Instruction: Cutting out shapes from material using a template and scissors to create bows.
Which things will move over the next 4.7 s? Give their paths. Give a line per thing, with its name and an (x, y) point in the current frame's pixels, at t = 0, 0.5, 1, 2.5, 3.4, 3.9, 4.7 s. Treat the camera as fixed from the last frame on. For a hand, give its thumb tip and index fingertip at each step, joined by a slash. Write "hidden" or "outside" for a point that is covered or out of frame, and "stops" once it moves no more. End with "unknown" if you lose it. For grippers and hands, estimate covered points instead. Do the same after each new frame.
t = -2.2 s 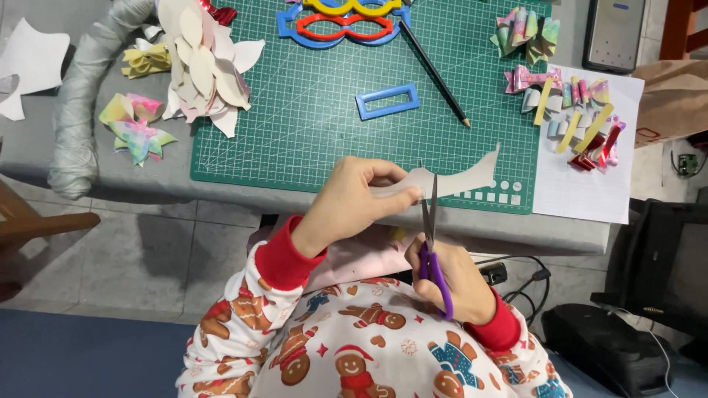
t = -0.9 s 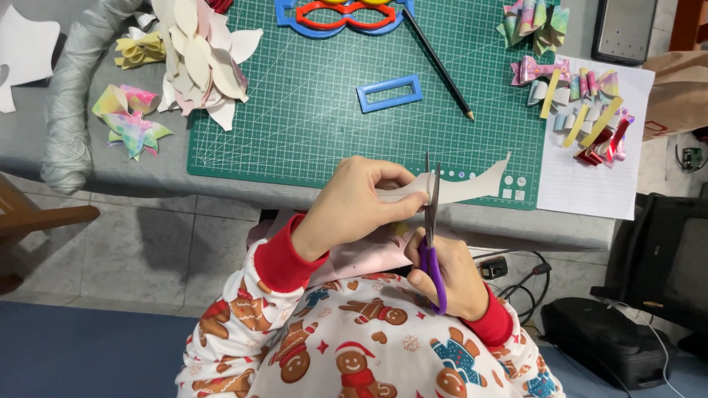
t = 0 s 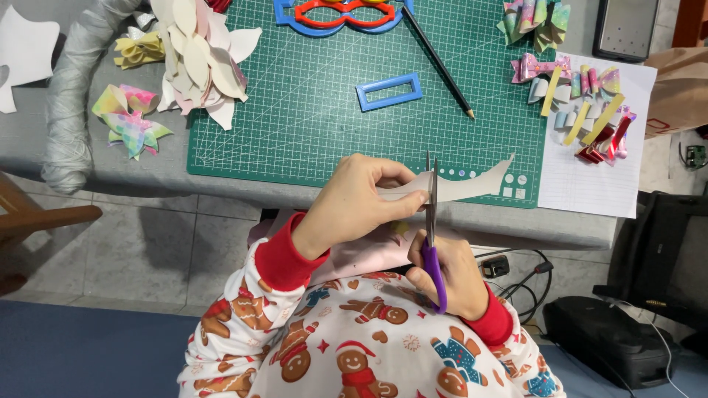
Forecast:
purple-handled scissors: (430, 241) (432, 241) (425, 237) (444, 242) stops
white scalloped scrap of material: (447, 189) (447, 187) (431, 183) (431, 194) (431, 195) (434, 196) (436, 197)
left hand: (416, 197)/(417, 196) (417, 198)/(417, 193) (422, 227)/(411, 219) (410, 195)/(406, 192) (405, 198)/(407, 192) stops
right hand: (405, 272)/(420, 270) (406, 269)/(419, 270) (400, 263)/(409, 268) (428, 282)/(448, 273) (427, 283)/(442, 271) (429, 286)/(444, 275) (427, 285)/(450, 278)

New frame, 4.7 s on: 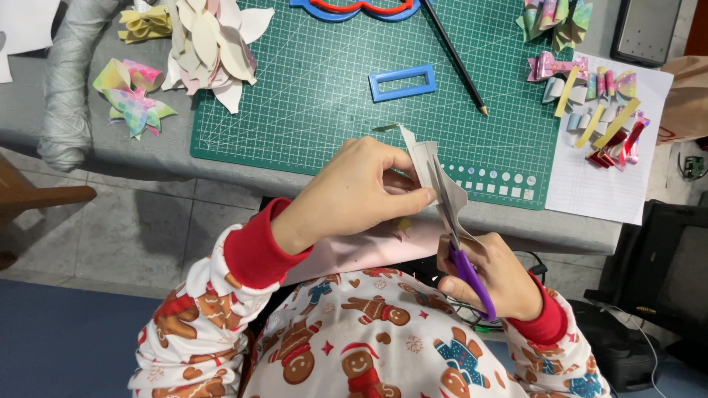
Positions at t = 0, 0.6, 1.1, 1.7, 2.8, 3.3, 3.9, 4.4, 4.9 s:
purple-handled scissors: (455, 245) (457, 245) (456, 242) (457, 240) (459, 237) (459, 236) (460, 234) (459, 229) (457, 226)
white scalloped scrap of material: (454, 197) (456, 197) (459, 201) (461, 201) (466, 197) (460, 190) (456, 185) (456, 177) (457, 169)
left hand: (426, 198)/(425, 195) (428, 199)/(427, 196) (429, 191)/(424, 194) (430, 192)/(424, 195) (432, 180)/(424, 189) (436, 179)/(426, 190) (434, 167)/(426, 177) (439, 176)/(430, 184) (438, 178)/(430, 183)
right hand: (435, 286)/(457, 280) (435, 286)/(458, 282) (433, 283)/(451, 273) (431, 281)/(453, 274) (431, 275)/(448, 268) (431, 272)/(455, 273) (432, 268)/(455, 272) (431, 264)/(453, 266) (429, 261)/(451, 263)

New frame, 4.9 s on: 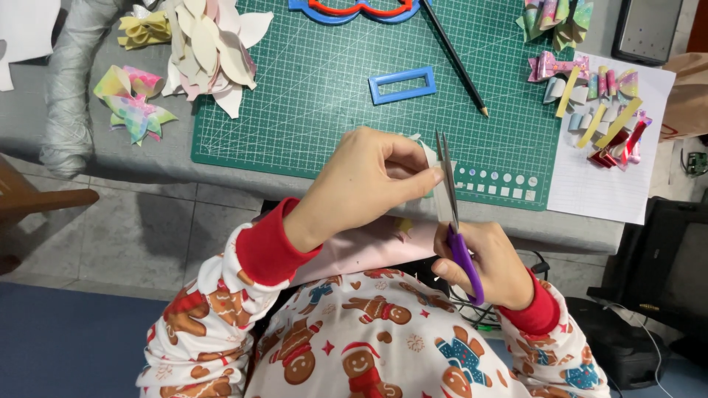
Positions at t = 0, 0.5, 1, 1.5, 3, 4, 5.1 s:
purple-handled scissors: (456, 226) (449, 196) (483, 196) (429, 249) (420, 250) (455, 200) (430, 253)
white scalloped scrap of material: (453, 168) (453, 161) (424, 140) stops
small rectangular strip of material: hidden (438, 170) (411, 119) (412, 175) (406, 210) (395, 208) (427, 163)
left hand: (435, 178)/(427, 184) (427, 149)/(422, 158) (412, 130)/(411, 127) (400, 186)/(402, 183) (397, 210)/(399, 208) (413, 232)/(419, 186) (417, 196)/(418, 193)
right hand: (428, 261)/(451, 262) (426, 224)/(444, 233) (456, 231)/(460, 239) (412, 298)/(424, 283) (393, 295)/(416, 290) (418, 223)/(421, 221) (404, 294)/(410, 270)

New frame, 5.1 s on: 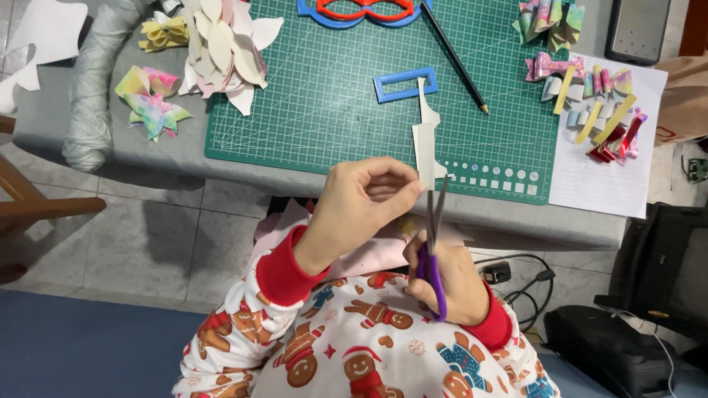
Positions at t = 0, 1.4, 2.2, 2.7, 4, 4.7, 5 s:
small rectangular strip of material: (426, 158) (432, 168) (432, 167) (432, 168) (431, 176) (430, 184) (431, 188)
left hand: (417, 190)/(418, 187) (424, 197)/(422, 198) (426, 199)/(423, 202) (424, 200)/(421, 203) (421, 196)/(421, 199) stops
right hand: (406, 287)/(411, 265) (400, 280)/(410, 266) stops

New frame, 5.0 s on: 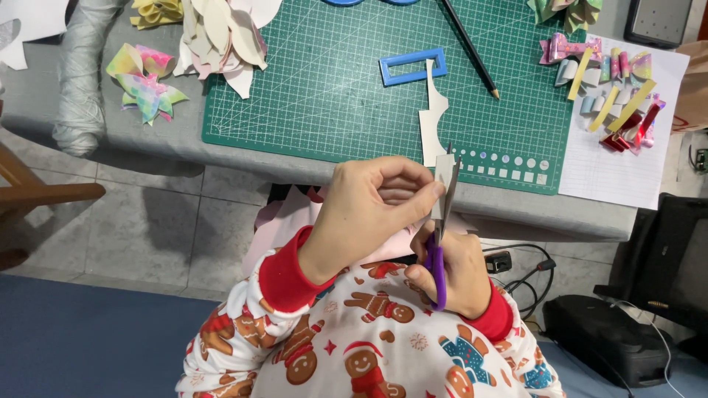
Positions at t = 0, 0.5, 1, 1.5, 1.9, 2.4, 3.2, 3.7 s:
purple-handled scissors: (437, 239) (437, 239) (434, 237) (435, 238) (434, 238) (435, 238) (412, 257) (511, 169)
small rectangular strip of material: (442, 182) (441, 185) (435, 194) (434, 200) (434, 204) (434, 217) (402, 239) (404, 208)
left hand: (435, 188)/(432, 191) (434, 189)/(431, 190) (432, 186)/(430, 186) (431, 188)/(430, 189) (431, 187)/(430, 186) (433, 194)/(434, 192) (401, 226)/(397, 222) (395, 194)/(393, 194)
right hand: (402, 273)/(416, 259) (400, 269)/(417, 262) (399, 273)/(415, 259) (399, 273)/(417, 261) (398, 272)/(418, 264) (400, 273)/(415, 257) (384, 299)/(405, 284) (495, 209)/(519, 169)

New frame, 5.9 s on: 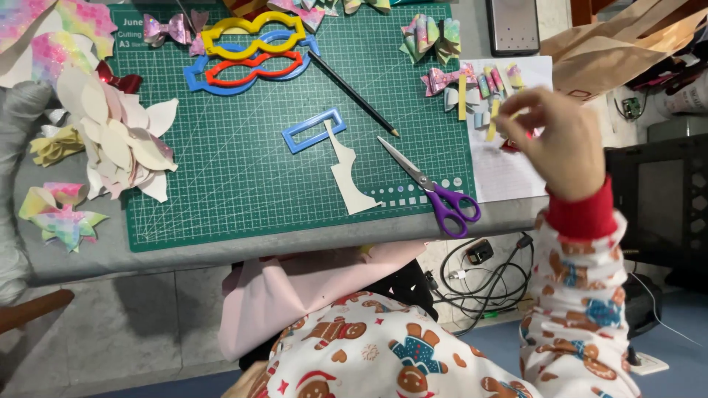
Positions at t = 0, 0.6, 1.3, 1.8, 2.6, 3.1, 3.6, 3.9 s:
white scalloped scrap of material: (343, 171) (343, 171) (334, 168) (307, 180) (214, 121) stops
left hand: (271, 372)/(279, 358) (278, 396)/(283, 367) (375, 314)/(389, 310) (381, 311)/(406, 302) (324, 314)/(350, 300) (304, 278)/(319, 265) (310, 202)/(301, 163) (319, 200)/(305, 158)
right hand: (497, 119)/(508, 109) (438, 199)/(444, 180) (350, 203)/(359, 177) (368, 202)/(365, 193) (326, 95)/(312, 76) (385, 222)/(389, 228) (434, 191)/(435, 175) (438, 187)/(431, 176)

